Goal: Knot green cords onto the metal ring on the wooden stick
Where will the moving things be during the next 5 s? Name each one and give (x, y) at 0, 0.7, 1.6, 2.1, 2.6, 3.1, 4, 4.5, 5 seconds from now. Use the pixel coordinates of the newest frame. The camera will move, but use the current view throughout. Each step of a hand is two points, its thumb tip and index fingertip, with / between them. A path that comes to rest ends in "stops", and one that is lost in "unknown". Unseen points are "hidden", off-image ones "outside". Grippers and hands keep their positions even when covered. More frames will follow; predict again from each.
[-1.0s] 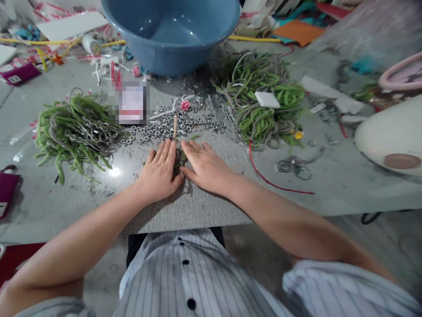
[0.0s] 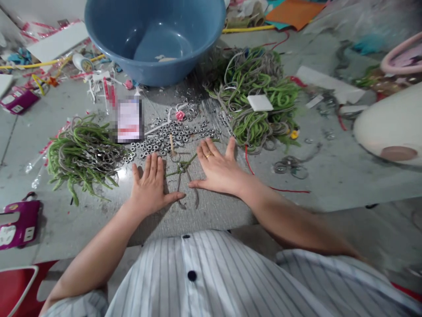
left hand: (182, 192)/(162, 158) (169, 173)/(170, 177) (157, 179)/(161, 174) (171, 175)/(162, 176) (170, 182)/(168, 186) (175, 195)/(172, 199) (167, 174)/(169, 176) (167, 175)/(167, 178) (168, 177)/(171, 176)
right hand: (186, 183)/(196, 147) (190, 163)/(186, 166) (200, 164)/(192, 163) (186, 169)/(191, 167) (188, 177)/(191, 180) (189, 183)/(193, 186) (186, 168)/(187, 172) (190, 168)/(191, 171) (191, 170)/(186, 173)

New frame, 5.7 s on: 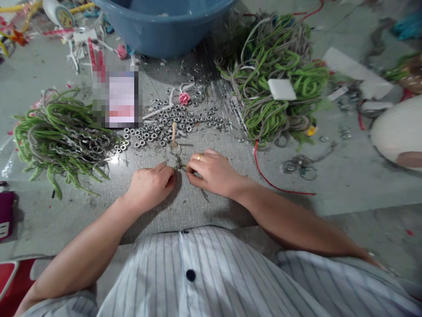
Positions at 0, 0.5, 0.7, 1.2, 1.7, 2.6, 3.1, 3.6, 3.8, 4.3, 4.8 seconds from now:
left hand: (169, 176)/(166, 180) (169, 181)/(167, 183) (175, 178)/(167, 177) (168, 175)/(165, 177) (172, 176)/(166, 177) (168, 171)/(168, 174) (165, 172)/(164, 174) (169, 176)/(167, 180) (170, 175)/(168, 178) (174, 175)/(168, 177) (165, 164)/(160, 169)
right hand: (188, 171)/(189, 174) (188, 174)/(191, 178) (180, 175)/(187, 171) (186, 170)/(189, 174) (187, 174)/(189, 178) (183, 166)/(185, 169) (188, 169)/(189, 173) (187, 173)/(190, 176) (185, 173)/(189, 174) (194, 162)/(187, 165) (196, 150)/(185, 144)

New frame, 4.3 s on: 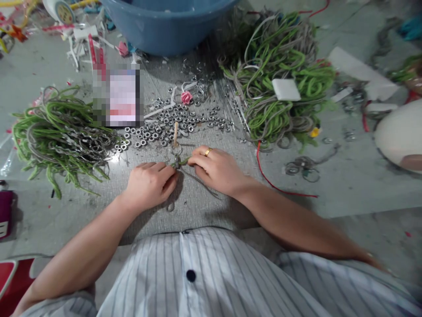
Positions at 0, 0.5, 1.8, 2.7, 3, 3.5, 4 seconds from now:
left hand: (175, 176)/(168, 178) (166, 164)/(161, 170) (168, 167)/(171, 161) (160, 166)/(171, 165) (165, 169)/(174, 169) (164, 170)/(173, 169) (163, 168)/(171, 171)
right hand: (195, 163)/(188, 166) (197, 150)/(186, 144) (175, 134)/(163, 127) (197, 139)/(191, 135) (198, 141)/(194, 138) (202, 140)/(197, 139) (199, 146)/(193, 134)

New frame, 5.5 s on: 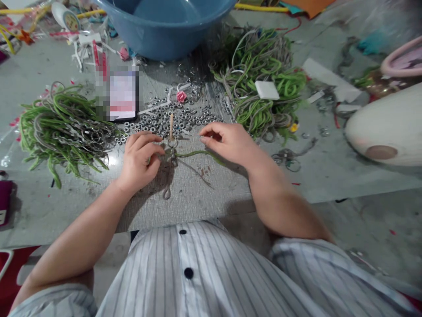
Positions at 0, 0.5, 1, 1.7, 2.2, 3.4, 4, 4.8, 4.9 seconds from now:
left hand: (154, 155)/(163, 156) (149, 149)/(156, 150) (181, 170)/(174, 162) (185, 170)/(178, 162) (175, 161)/(176, 161) (172, 168)/(168, 171) (169, 165)/(169, 165) stops
right hand: (200, 141)/(197, 139) (212, 156)/(201, 149) (188, 144)/(186, 136) (185, 146)/(183, 138) (186, 156)/(174, 152) (180, 163)/(180, 164) (178, 161)/(178, 163) (175, 168)/(174, 161) (175, 167)/(174, 162)

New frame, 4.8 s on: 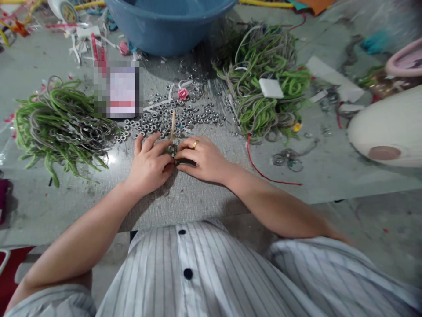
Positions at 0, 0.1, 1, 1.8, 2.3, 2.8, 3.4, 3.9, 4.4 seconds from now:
green and grey cords on a metal ring: (173, 155) (174, 155) (168, 158) (163, 159) (158, 156) (162, 150) (171, 153) (171, 155) (174, 155)
left hand: (170, 162)/(171, 165) (171, 163)/(171, 166) (148, 155)/(142, 159) (148, 161)/(138, 157) (139, 161)/(137, 166) (138, 141)/(138, 143) (171, 154)/(165, 158) (172, 162)/(178, 141) (157, 157)/(164, 151)
right hand: (176, 167)/(175, 160) (176, 166)/(175, 161) (178, 166)/(178, 161) (175, 176)/(168, 163) (171, 187)/(159, 171) (172, 188)/(160, 172) (175, 171)/(168, 167) (179, 162)/(174, 161) (190, 144)/(187, 146)

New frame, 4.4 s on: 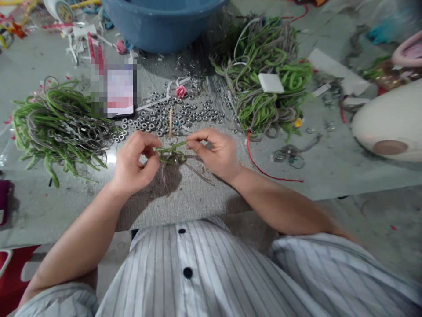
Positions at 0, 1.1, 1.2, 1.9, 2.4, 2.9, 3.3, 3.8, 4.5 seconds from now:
left hand: (154, 156)/(162, 149) (155, 164)/(161, 162) (155, 163)/(160, 163) (151, 159)/(155, 157) (175, 168)/(183, 151) (173, 166)/(181, 151) (170, 163)/(179, 158) (171, 158)/(173, 163) (169, 161)/(172, 166)
right hand: (187, 142)/(184, 144) (175, 165)/(171, 159) (175, 164)/(171, 159) (174, 166)/(170, 159) (177, 164)/(172, 163) (177, 161)/(174, 160) (178, 161)/(178, 163) (176, 160)/(176, 161) (176, 162)/(176, 165)

